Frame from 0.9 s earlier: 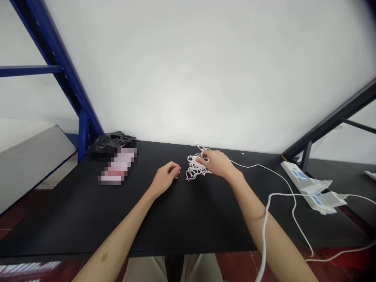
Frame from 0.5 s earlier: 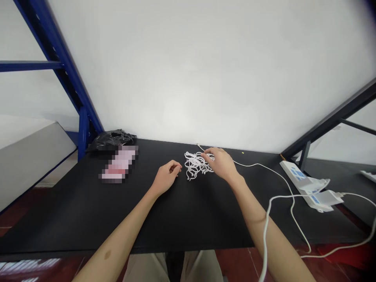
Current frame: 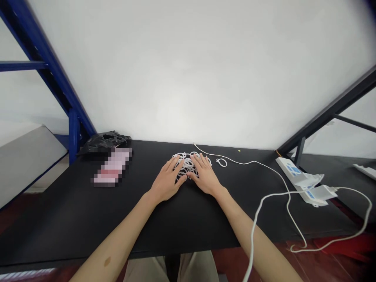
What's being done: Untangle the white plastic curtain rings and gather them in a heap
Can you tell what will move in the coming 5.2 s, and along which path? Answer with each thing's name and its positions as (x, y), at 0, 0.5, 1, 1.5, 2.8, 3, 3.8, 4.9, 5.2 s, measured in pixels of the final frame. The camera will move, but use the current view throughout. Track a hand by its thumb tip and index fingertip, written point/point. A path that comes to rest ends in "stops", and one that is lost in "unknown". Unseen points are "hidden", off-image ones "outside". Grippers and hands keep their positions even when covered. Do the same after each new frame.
pile of white plastic curtain rings: (188, 165) (192, 165) (195, 169) (193, 170) (195, 170) (195, 170) (193, 170) (189, 171) (189, 171)
left hand: (186, 175)/(185, 160) (189, 171)/(185, 154) (191, 172)/(190, 161) (190, 168)/(188, 157) (191, 171)/(193, 166) (193, 174)/(193, 163) (193, 176)/(190, 157) (176, 163)/(171, 156) (170, 165)/(167, 160)
right hand: (188, 171)/(191, 156) (200, 166)/(205, 156) (206, 163)/(206, 155) (202, 162)/(202, 154) (201, 162)/(198, 160) (203, 161)/(200, 159) (196, 166)/(201, 154) (201, 164)/(203, 154) (206, 163)/(205, 158)

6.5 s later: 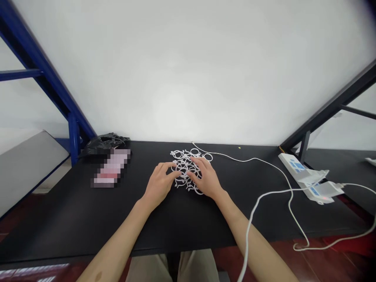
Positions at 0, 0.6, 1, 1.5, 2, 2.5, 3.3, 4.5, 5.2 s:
white plastic curtain ring: hidden (181, 174) (179, 174) (179, 174) (161, 171) (144, 167) stops
white plastic curtain ring: hidden hidden hidden hidden (182, 177) (180, 173) (179, 175) (152, 169) (144, 169)
left hand: (174, 174)/(181, 174) (176, 176)/(182, 168) (182, 178)/(182, 168) (182, 178)/(181, 168) (163, 170)/(166, 160) (178, 174)/(179, 174) (182, 179)/(183, 167) (155, 175)/(154, 165) (181, 174)/(180, 161)
right hand: (188, 172)/(189, 158) (187, 172)/(184, 172) (186, 175)/(181, 170) (187, 173)/(183, 169) (182, 181)/(182, 180) (184, 174)/(182, 170) (186, 173)/(182, 174) (183, 183)/(182, 182) (180, 169)/(178, 170)

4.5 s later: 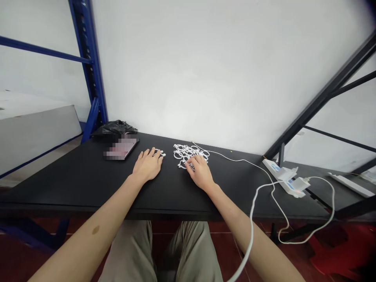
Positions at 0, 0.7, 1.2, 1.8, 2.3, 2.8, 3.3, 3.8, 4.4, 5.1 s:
white plastic curtain ring: hidden (186, 152) (174, 148) (158, 153) stops
white plastic curtain ring: hidden hidden (185, 163) (184, 157) (179, 158) (159, 152) (158, 153) (158, 154) (158, 154) hidden
white plastic curtain ring: hidden hidden hidden hidden hidden (179, 158) (174, 151) (176, 156) (177, 157) (159, 153)
left hand: (161, 158)/(160, 151) (185, 158)/(185, 147) (177, 153)/(174, 144) (159, 155)/(156, 146) (182, 162)/(182, 158) (163, 153)/(161, 147) (180, 154)/(176, 147) (178, 161)/(180, 151) (180, 160)/(183, 153) (160, 153)/(160, 144)
right hand: (187, 164)/(186, 164) (186, 152)/(184, 152) (185, 152)/(184, 148) (182, 157)/(182, 156) (181, 155)/(180, 157) (179, 162)/(177, 163) (180, 158)/(177, 158) (179, 157)/(176, 159) (181, 155)/(178, 157) (179, 162)/(172, 157)

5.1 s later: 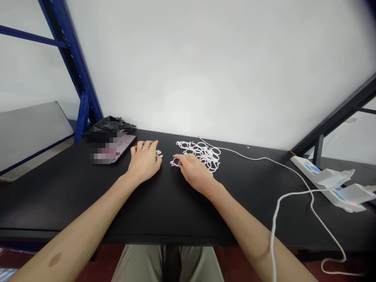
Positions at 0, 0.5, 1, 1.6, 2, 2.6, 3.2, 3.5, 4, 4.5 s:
white plastic curtain ring: (176, 162) (177, 160) (176, 159) (177, 158) (157, 154) hidden hidden hidden hidden hidden
white plastic curtain ring: hidden hidden hidden hidden (193, 156) (193, 151) (192, 152) (190, 153) (189, 153) (182, 157)
left hand: (158, 155)/(159, 143) (180, 168)/(183, 152) (180, 164)/(181, 152) (177, 162)/(185, 151) (163, 156)/(161, 146) (163, 153)/(160, 143) (158, 151)/(148, 141) (158, 152)/(144, 144) (160, 153)/(145, 144) (183, 165)/(181, 148)
right hand: (182, 165)/(173, 158) (182, 165)/(177, 157) (182, 158)/(182, 158) (183, 158)/(182, 155) (190, 159)/(190, 157) (189, 154)/(189, 156) (188, 157)/(184, 151) (188, 154)/(186, 158) (188, 152)/(185, 157) (183, 154)/(177, 153)

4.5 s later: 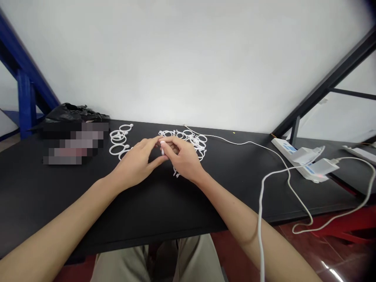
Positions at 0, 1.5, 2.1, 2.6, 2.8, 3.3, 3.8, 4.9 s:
white plastic curtain ring: (163, 147) hidden (126, 144) (126, 144) hidden hidden hidden hidden
white plastic curtain ring: hidden (176, 141) (166, 154) (157, 144) (149, 140) (131, 141) (129, 138) hidden
white plastic curtain ring: hidden hidden hidden hidden hidden (172, 142) (163, 147) (154, 136)
left hand: (165, 156)/(163, 137) (150, 146)/(151, 144) (173, 160)/(170, 156) (163, 145)/(164, 142) (156, 143)/(157, 138) (137, 140)/(133, 126) (162, 151)/(163, 151) (149, 140)/(151, 142)
right hand: (163, 144)/(157, 143) (172, 143)/(178, 143) (162, 145)/(167, 147) (165, 149)/(163, 148) (175, 137)/(173, 136) (173, 145)/(170, 144) (163, 158)/(161, 159) (170, 142)/(171, 137)

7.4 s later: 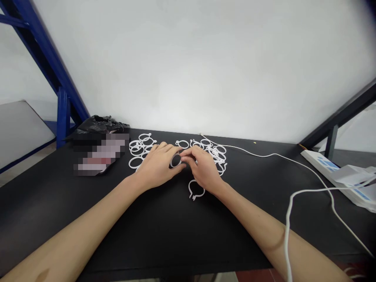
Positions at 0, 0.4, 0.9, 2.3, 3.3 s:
white plastic curtain ring: (176, 161) (164, 154) (151, 156) (148, 158) (148, 158)
left hand: (184, 164)/(183, 154) (176, 159)/(170, 152) (160, 156)/(154, 156) (157, 166)/(158, 153) (160, 166)/(156, 147)
right hand: (184, 156)/(181, 157) (187, 154)/(184, 148) (193, 152)/(192, 154) (199, 153)/(199, 156) (199, 164)/(194, 160)

